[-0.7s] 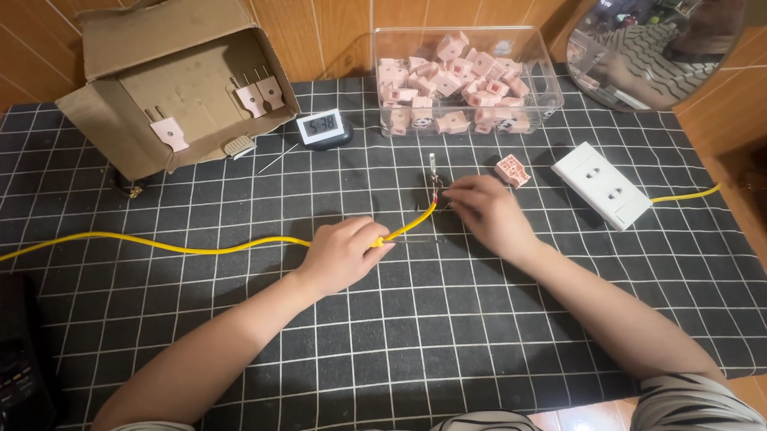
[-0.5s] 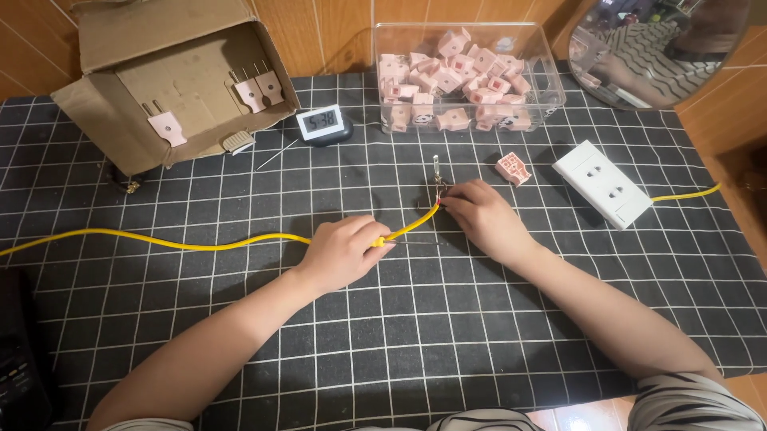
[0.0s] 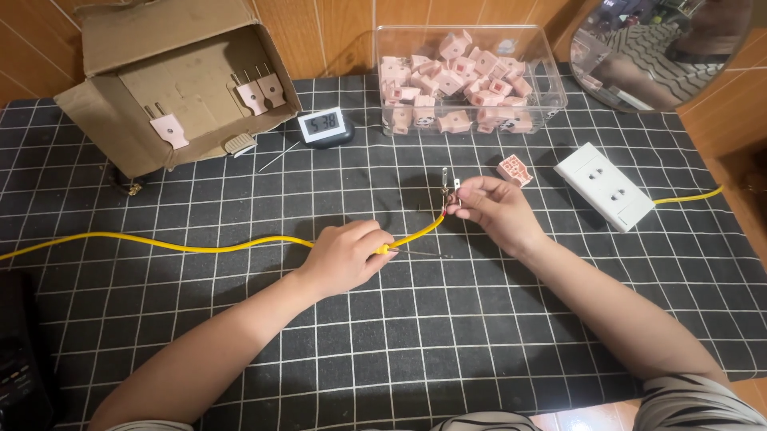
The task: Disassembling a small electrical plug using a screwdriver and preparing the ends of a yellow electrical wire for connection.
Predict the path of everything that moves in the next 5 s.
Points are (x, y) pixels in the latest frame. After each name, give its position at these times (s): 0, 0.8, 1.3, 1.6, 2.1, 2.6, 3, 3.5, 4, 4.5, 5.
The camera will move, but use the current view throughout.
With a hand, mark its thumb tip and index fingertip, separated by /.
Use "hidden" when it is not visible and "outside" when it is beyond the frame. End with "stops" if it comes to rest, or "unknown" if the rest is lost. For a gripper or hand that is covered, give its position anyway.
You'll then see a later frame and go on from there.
yellow-handled screwdriver: (388, 249) (393, 259) (393, 261) (391, 259) (392, 262) (392, 265) (391, 262) (388, 256) (389, 257) (385, 218) (386, 225)
metal plug prong assembly: (451, 192) (453, 198) (450, 200) (449, 199) (449, 199) (447, 202) (447, 202) (447, 199) (445, 199) (444, 202) (442, 210)
left hand: (389, 253)/(391, 245) (391, 260)/(392, 253) (390, 262)/(394, 253) (389, 259)/(393, 252) (388, 259)/(392, 254) (388, 262)/(392, 256) (388, 259)/(394, 254) (386, 256)/(391, 250) (388, 256)/(394, 242) (379, 223)/(385, 212) (380, 228)/(388, 219)
right hand: (462, 192)/(458, 192) (463, 195)/(460, 189) (456, 203)/(456, 198) (454, 205)/(456, 199) (458, 196)/(460, 190) (450, 203)/(454, 195) (452, 200)/(453, 194) (458, 195)/(456, 191) (455, 199)/(449, 195) (453, 202)/(446, 198) (449, 213)/(443, 207)

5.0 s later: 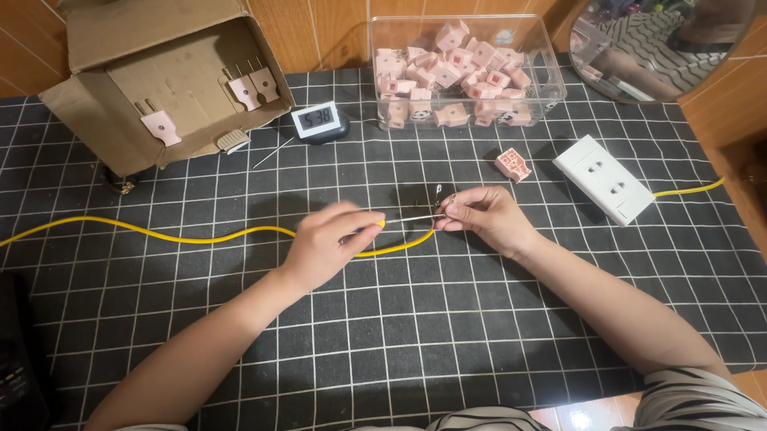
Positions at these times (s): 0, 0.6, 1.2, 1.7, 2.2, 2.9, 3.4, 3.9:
yellow-handled screwdriver: (382, 223) (383, 220) (383, 224) (383, 220) (380, 222) (379, 224) (364, 192) (347, 191)
left hand: (377, 225)/(384, 216) (376, 225)/(380, 215) (376, 228)/(381, 221) (375, 225)/(385, 221) (374, 225)/(378, 218) (371, 222)/(381, 215) (357, 199)/(363, 186) (398, 257)/(404, 248)

